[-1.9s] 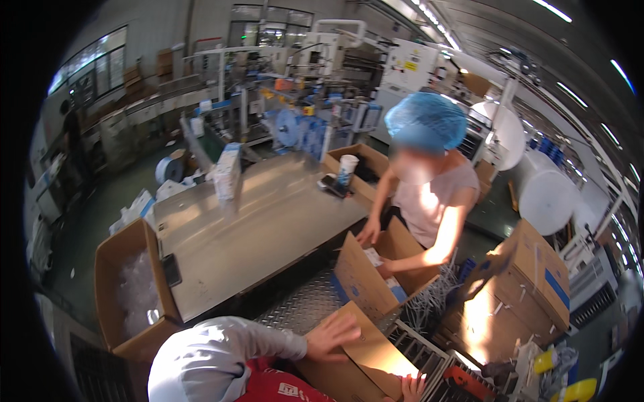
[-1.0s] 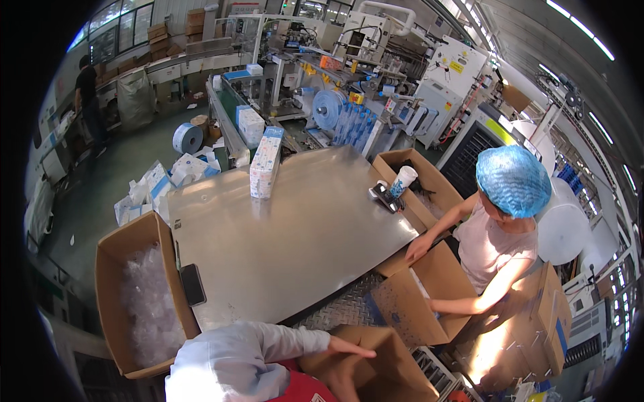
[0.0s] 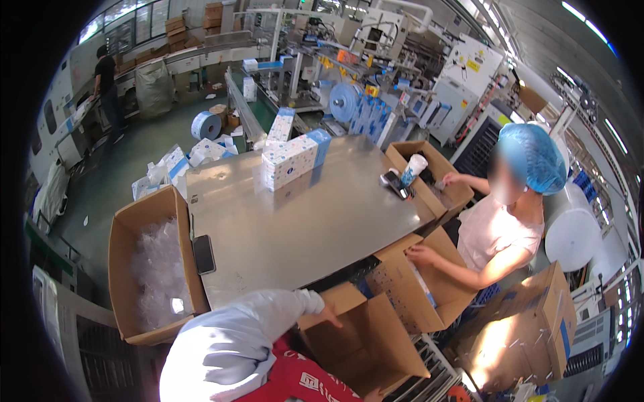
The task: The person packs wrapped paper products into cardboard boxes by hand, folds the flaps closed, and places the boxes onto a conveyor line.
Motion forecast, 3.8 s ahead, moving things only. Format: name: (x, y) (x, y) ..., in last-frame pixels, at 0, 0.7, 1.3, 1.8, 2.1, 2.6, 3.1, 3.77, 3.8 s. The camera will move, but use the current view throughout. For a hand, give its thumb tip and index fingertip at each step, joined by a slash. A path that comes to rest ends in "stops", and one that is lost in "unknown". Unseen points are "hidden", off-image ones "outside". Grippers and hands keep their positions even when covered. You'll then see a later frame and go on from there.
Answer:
cardboard box: (362, 344) (349, 330) stops
blue and white tissue pack: hidden hidden hidden (259, 74) (259, 74) (259, 74) (259, 74) (289, 167) (287, 173)
left hand: (332, 328)/(326, 305) (283, 279)/(285, 272) (280, 163)/(264, 153) (265, 234)/(259, 214) (263, 232)/(258, 212) (263, 232)/(257, 214) (282, 193)/(274, 177) (280, 243)/(280, 222) (280, 245)/(281, 222)
right hand: (373, 380)/(374, 388) (382, 374)/(390, 377) (349, 345)/(359, 345) (330, 328)/(341, 327) (314, 313)/(324, 311) (311, 313)/(321, 309) (314, 325)/(322, 318) (321, 297)/(340, 281) (317, 291)/(338, 271)

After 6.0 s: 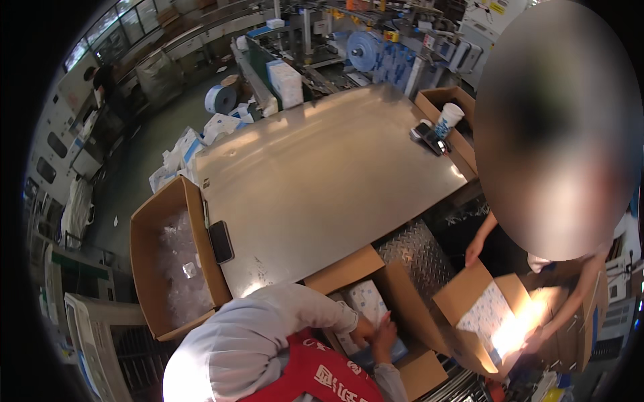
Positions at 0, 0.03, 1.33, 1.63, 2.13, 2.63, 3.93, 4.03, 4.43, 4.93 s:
blue and white tissue pack: (285, 83) (285, 83) (368, 227) (399, 317) (388, 305) (392, 322) hidden hidden hidden hidden
blue and white tissue pack: hidden hidden hidden hidden (319, 121) (319, 121) (292, 199) (289, 198) (289, 204) (289, 211)
blue and white tissue pack: hidden hidden hidden hidden hidden hidden (320, 111) (315, 129) (315, 210) (315, 204)
small clear plastic piece: hidden hidden (205, 263) (225, 271) (292, 293) (373, 342) hidden hidden hidden hidden
left hand: (358, 341)/(373, 335) (365, 331)/(379, 323) (208, 263)/(203, 259) (195, 263)/(192, 262) (301, 287)/(298, 284) (366, 347)/(371, 339) (293, 202)/(291, 174) (292, 200)/(286, 174) unknown
right hand: (369, 330)/(388, 312) (364, 333)/(382, 314) (374, 280)/(402, 242) (401, 341)/(425, 335) (381, 314)/(397, 296) (371, 343)/(393, 330) (322, 129)/(334, 107) (314, 157)/(328, 132) (320, 214)/(329, 198) (315, 199)/(323, 187)

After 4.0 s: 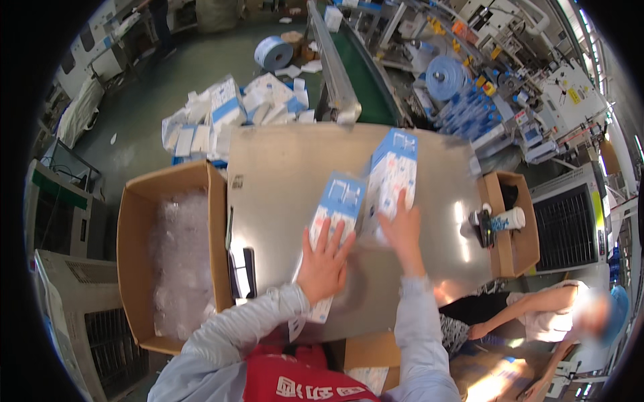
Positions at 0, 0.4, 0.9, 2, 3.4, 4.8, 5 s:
blue and white tissue pack: (330, 241) (328, 248) (325, 256) (316, 256) outside (392, 393) (366, 355)
blue and white tissue pack: (393, 181) (360, 279) (362, 271) (356, 270) outside (371, 394) (339, 348)
blue and white tissue pack: (333, 18) (333, 18) (333, 18) (401, 280) outside outside (310, 339)
right hand: (380, 214)/(405, 191) (366, 289)/(378, 270) (366, 269)/(375, 253) (376, 326)/(401, 305) outside outside outside

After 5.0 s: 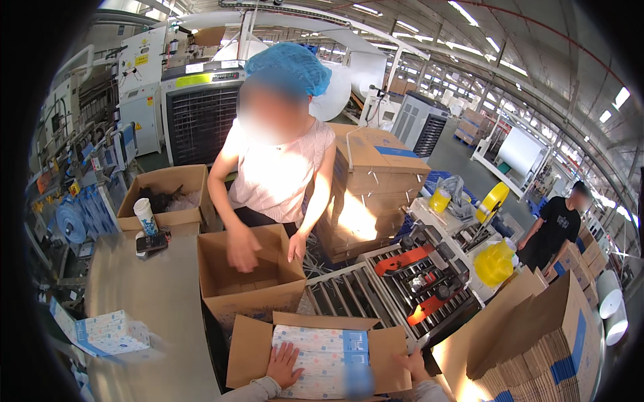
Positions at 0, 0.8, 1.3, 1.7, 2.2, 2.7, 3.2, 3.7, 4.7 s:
cardboard box: (320, 357) (365, 327) (369, 331) (380, 299) (415, 277) (436, 278) (436, 278) (436, 278) hidden
cardboard box: (576, 340) (576, 340) (576, 340) (576, 340) (576, 340) (579, 345) (581, 327) (437, 341) (368, 342)
left hand: (304, 371)/(298, 352) (365, 382)/(353, 351) (334, 338)/(304, 339) (348, 307)/(326, 305) (397, 324)/(391, 313) (311, 367)/(309, 359) (276, 384)/(274, 380) (269, 352)/(269, 345) (295, 360)/(276, 359)
right hand: (392, 354)/(398, 349) (378, 336)/(384, 328) (384, 332)/(382, 317) (385, 301)/(391, 283) (411, 283)/(418, 274) (548, 333)/(561, 316) (585, 334)/(588, 333) (525, 380)/(508, 365) (385, 312)/(393, 285)

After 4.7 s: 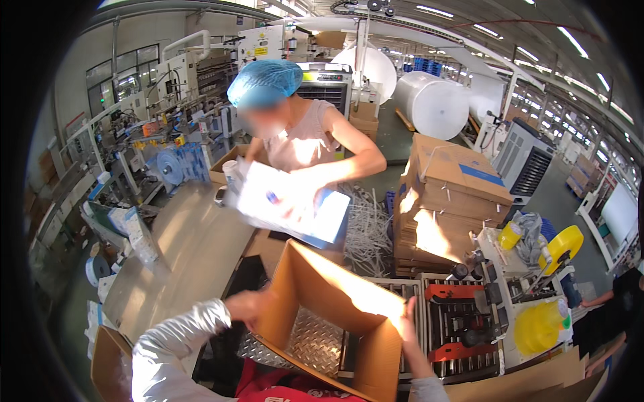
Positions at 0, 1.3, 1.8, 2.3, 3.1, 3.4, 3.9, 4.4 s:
cardboard box: (332, 322) (249, 310) (260, 317) (283, 321) (248, 305) (243, 311) stops
blue and white tissue pack: hidden hidden hidden hidden (88, 220) (88, 220) (88, 220) (117, 220)
left hand: (276, 310)/(269, 307) (232, 301)/(234, 289) (280, 323)/(272, 312) (253, 313)/(251, 300) (240, 332)/(233, 332) (244, 331)/(238, 332) (203, 316)/(204, 319) (159, 235)/(153, 226)
right hand: (391, 320)/(416, 299) (325, 333)/(332, 324) (254, 349)/(263, 340) (362, 347)/(378, 342) (332, 332)/(341, 337) (337, 332)/(348, 336) (340, 324)/(353, 320) (278, 312)/(284, 307)

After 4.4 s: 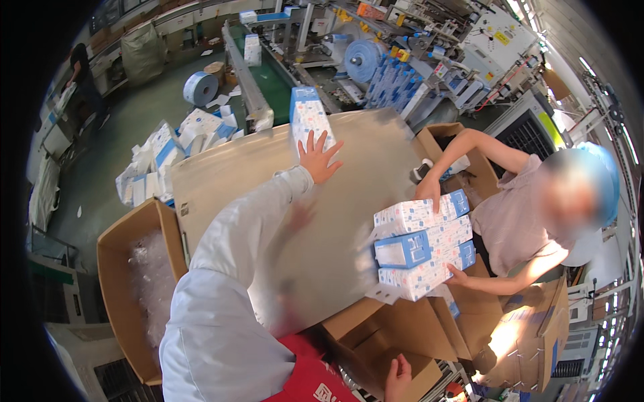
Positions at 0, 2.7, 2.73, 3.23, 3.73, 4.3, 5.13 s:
blue and white tissue pack: (310, 123) (338, 362) stops
blue and white tissue pack: (253, 49) (355, 359) (356, 356) (360, 352) stops
blue and white tissue pack: hidden (307, 134) (307, 134) (304, 145) (313, 267) (390, 349) (373, 337)
small clear plastic piece: hidden hidden hidden hidden (174, 302) (237, 336) (356, 369)
left hand: (337, 166)/(337, 147) (340, 347)/(346, 344) (346, 332)/(352, 327) (351, 187)/(347, 171) (176, 299)/(166, 290) (157, 295)/(154, 294) (362, 366)/(358, 360)
right hand: (394, 363)/(399, 357) (337, 346)/(354, 336) (331, 345)/(349, 335) (348, 342)/(350, 337) (336, 279)/(340, 233) (383, 373)/(395, 357) (359, 357)/(377, 352)

